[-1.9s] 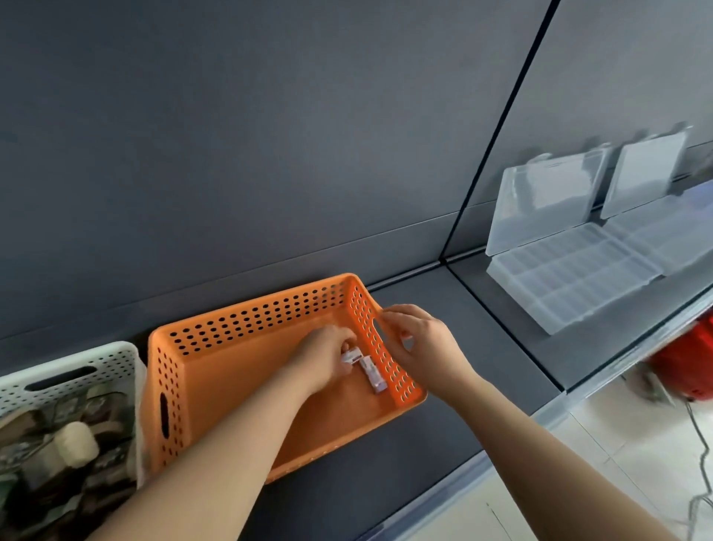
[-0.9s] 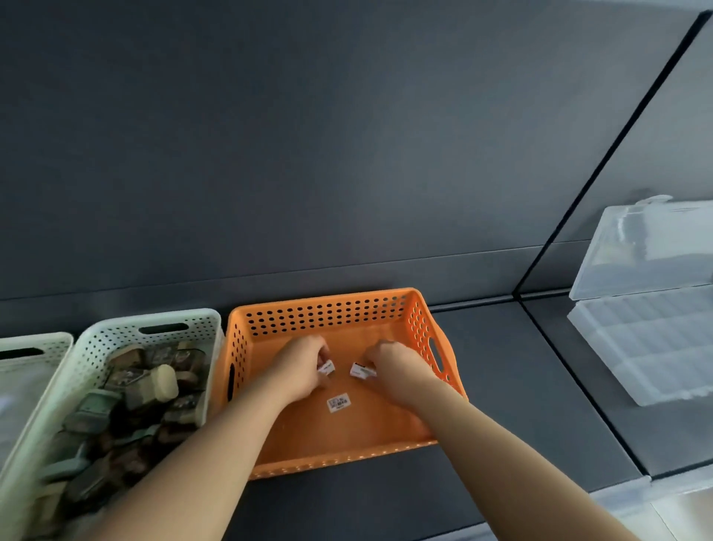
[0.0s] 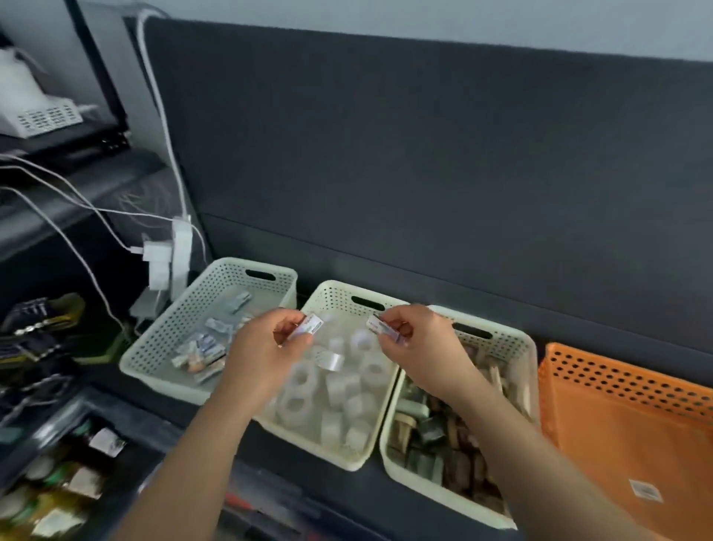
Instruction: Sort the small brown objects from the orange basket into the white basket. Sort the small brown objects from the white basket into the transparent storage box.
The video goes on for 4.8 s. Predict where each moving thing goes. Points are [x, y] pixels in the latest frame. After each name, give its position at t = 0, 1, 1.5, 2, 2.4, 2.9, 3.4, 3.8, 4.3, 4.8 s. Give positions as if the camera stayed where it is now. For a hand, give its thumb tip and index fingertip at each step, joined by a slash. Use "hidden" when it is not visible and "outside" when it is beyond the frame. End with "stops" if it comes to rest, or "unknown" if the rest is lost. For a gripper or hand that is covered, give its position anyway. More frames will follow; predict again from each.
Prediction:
white perforated basket of sharpeners: [462, 413] [462, 413] [462, 413] [461, 417] [477, 463] [483, 496] [471, 517] outside outside hidden
left hand: [310, 335]/[311, 320] [237, 314]/[243, 303] [405, 418]/[406, 392] [402, 431]/[402, 397] [431, 430]/[427, 373] [455, 403]/[461, 352] [458, 412]/[447, 362] [528, 468]/[514, 402] outside unknown
right hand: [382, 333]/[377, 330] [278, 322]/[281, 306] [470, 450]/[477, 434] [550, 521]/[540, 505] outside outside outside outside unknown

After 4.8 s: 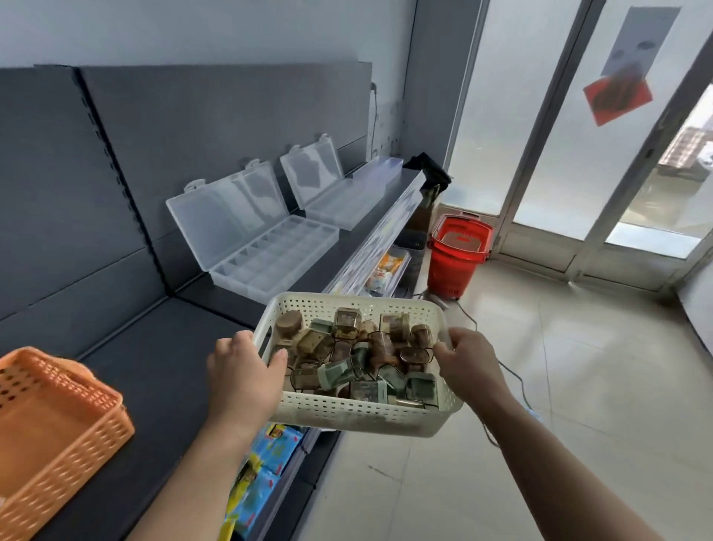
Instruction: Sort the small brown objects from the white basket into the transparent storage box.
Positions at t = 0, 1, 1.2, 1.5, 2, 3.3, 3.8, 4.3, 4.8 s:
white perforated basket of sharpeners: [356, 363] [373, 218] [351, 212] [317, 218] [294, 231] [288, 238] stops
green-capped sharpener: hidden hidden hidden hidden hidden [307, 186] [320, 184] [319, 196] [323, 190]
brown-capped sharpener: hidden hidden hidden hidden hidden [320, 172] [335, 170] [335, 179] [336, 179]
left hand: [281, 346]/[248, 334] [336, 218]/[318, 218] [321, 216]/[306, 219] [290, 224]/[278, 233] [271, 242]/[257, 247] [311, 183]/[302, 182] [324, 184]/[314, 180] [323, 195]/[313, 191] [329, 191]/[321, 186]
right hand: [439, 342]/[439, 361] [411, 200]/[413, 208] [384, 186]/[385, 195] [344, 188]/[344, 196] [322, 203]/[320, 207] [321, 178]/[313, 172] [336, 177]/[327, 169] [335, 187]/[331, 178] [338, 185]/[332, 179]

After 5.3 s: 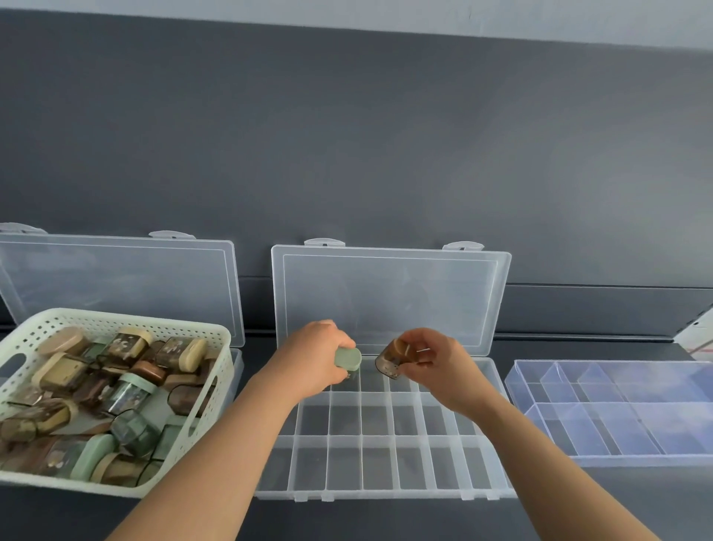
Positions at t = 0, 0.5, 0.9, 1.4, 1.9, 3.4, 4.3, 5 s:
green-capped sharpener: [348, 359] [347, 352] [340, 355] [345, 366] [342, 375] stops
brown-capped sharpener: [392, 358] [390, 357] [396, 358] [396, 363] [357, 395] [345, 408] stops
tan-capped sharpener: hidden hidden hidden hidden [127, 346] [127, 346] [74, 342] [207, 364]
tan-capped sharpener: hidden hidden hidden hidden hidden hidden [114, 358] [274, 390]
left hand: [347, 366]/[357, 346] [348, 362]/[363, 338] [361, 368]/[361, 359] [363, 385]/[358, 353] [305, 381]/[300, 352] [106, 356]/[106, 317] [62, 356]/[62, 302] [202, 404]/[197, 347]
right hand: [403, 367]/[397, 346] [401, 368]/[395, 346] [404, 369]/[400, 346] [401, 369]/[394, 336] [365, 411]/[358, 398] [200, 356]/[204, 337] [117, 369]/[134, 335] [286, 372]/[280, 368]

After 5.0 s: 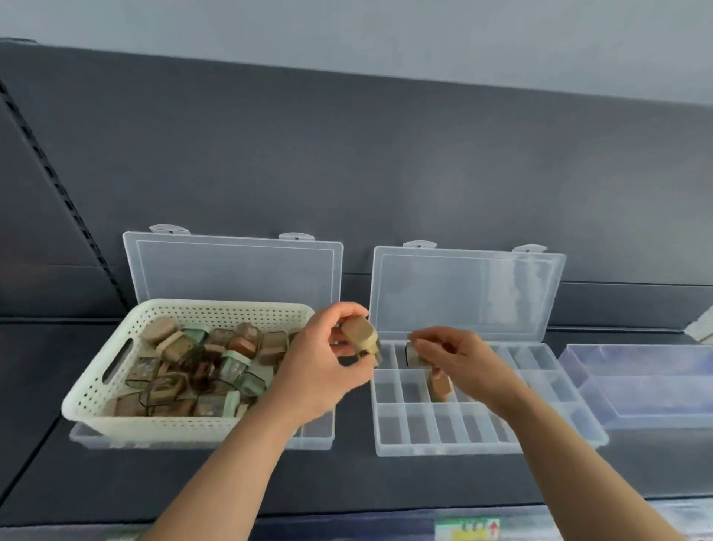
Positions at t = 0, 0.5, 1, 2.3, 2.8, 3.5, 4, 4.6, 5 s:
tan-capped sharpener: [360, 335] [381, 411] [385, 424] stops
tan-capped sharpener: [417, 354] [432, 406] [426, 418] hidden hidden [422, 425] stops
brown-capped sharpener: hidden hidden hidden [239, 336] [228, 326] [333, 328] [413, 344] [412, 375] [411, 386]
brown-capped sharpener: hidden hidden hidden [284, 358] [268, 342] [408, 338] [479, 361] [467, 373] [468, 384]
left hand: [371, 362]/[370, 317] [395, 434]/[401, 391] [400, 434]/[402, 396] [244, 342]/[244, 310] [236, 333]/[234, 305] [320, 300]/[345, 328] [428, 341]/[417, 329] [419, 388]/[422, 350] [417, 396]/[419, 364]
right hand: [417, 342]/[408, 341] [433, 424]/[432, 387] [424, 433]/[411, 400] [272, 361]/[258, 344] [267, 337]/[269, 322] [419, 337]/[404, 333] [485, 356]/[472, 341] [468, 377]/[459, 347] [467, 389]/[453, 367]

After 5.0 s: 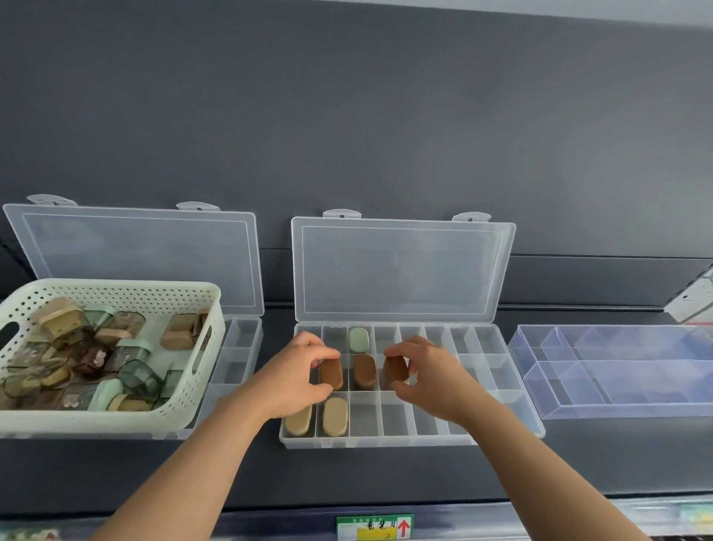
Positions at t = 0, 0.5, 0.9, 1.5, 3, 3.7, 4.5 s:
tan-capped sharpener: [65, 325] [65, 325] [65, 325] [71, 323] [211, 325] [260, 346] [369, 406]
brown-capped sharpener: hidden hidden hidden [79, 357] [298, 350] [303, 372] [303, 372]
left hand: [336, 384]/[345, 348] [323, 361]/[333, 324] [131, 339]/[145, 308] [58, 332]/[65, 288] [222, 350]/[215, 307] [271, 376]/[262, 315] [329, 412]/[324, 370]
right hand: [392, 376]/[381, 352] [384, 360]/[381, 334] [228, 326]/[223, 296] [63, 368]/[82, 330] [295, 358]/[300, 332] [299, 361]/[303, 341] [360, 416]/[361, 382]

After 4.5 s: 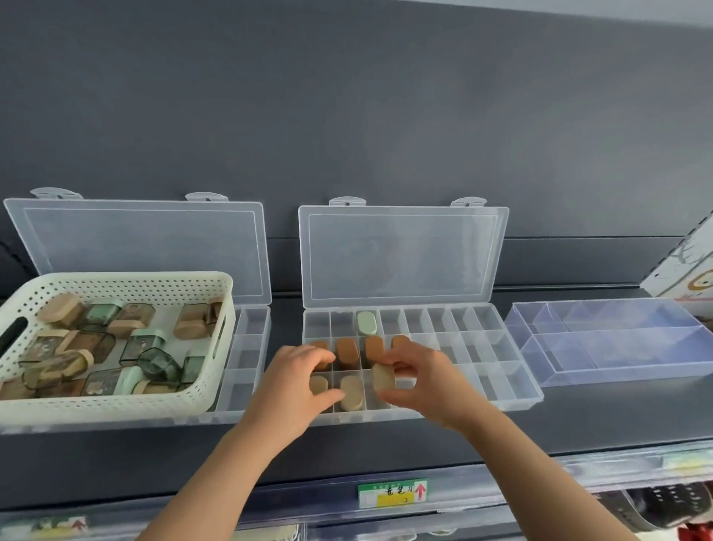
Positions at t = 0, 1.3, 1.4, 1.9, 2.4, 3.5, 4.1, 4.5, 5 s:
green-capped sharpener: [141, 347] [128, 344] [134, 338] [134, 298] [266, 275] [317, 321] [309, 320] [303, 319] [303, 319]
green-capped sharpener: [159, 366] [161, 345] [161, 337] [204, 286] [348, 290] [345, 319] [331, 318] [321, 318] [321, 318]
beige-capped sharpener: [130, 319] [130, 319] [130, 319] [130, 319] [130, 319] [130, 319] [131, 318] [131, 317] [111, 305]
beige-capped sharpener: [193, 321] [193, 321] [193, 321] [193, 321] [193, 321] [193, 321] [193, 321] [190, 322] [178, 323]
left hand: [347, 388]/[339, 350] [122, 338]/[131, 310] [139, 342]/[151, 305] [153, 309]/[151, 278] [290, 280]/[283, 269] [322, 322]/[319, 295] [167, 291]/[172, 265] [128, 326]/[140, 288] [117, 307]/[123, 274]
right hand: [376, 389]/[375, 359] [163, 342]/[150, 324] [169, 335]/[156, 316] [200, 313]/[193, 265] [343, 279]/[336, 268] [337, 327]/[335, 300] [220, 289]/[212, 268] [176, 324]/[187, 320] [157, 319]/[167, 304]

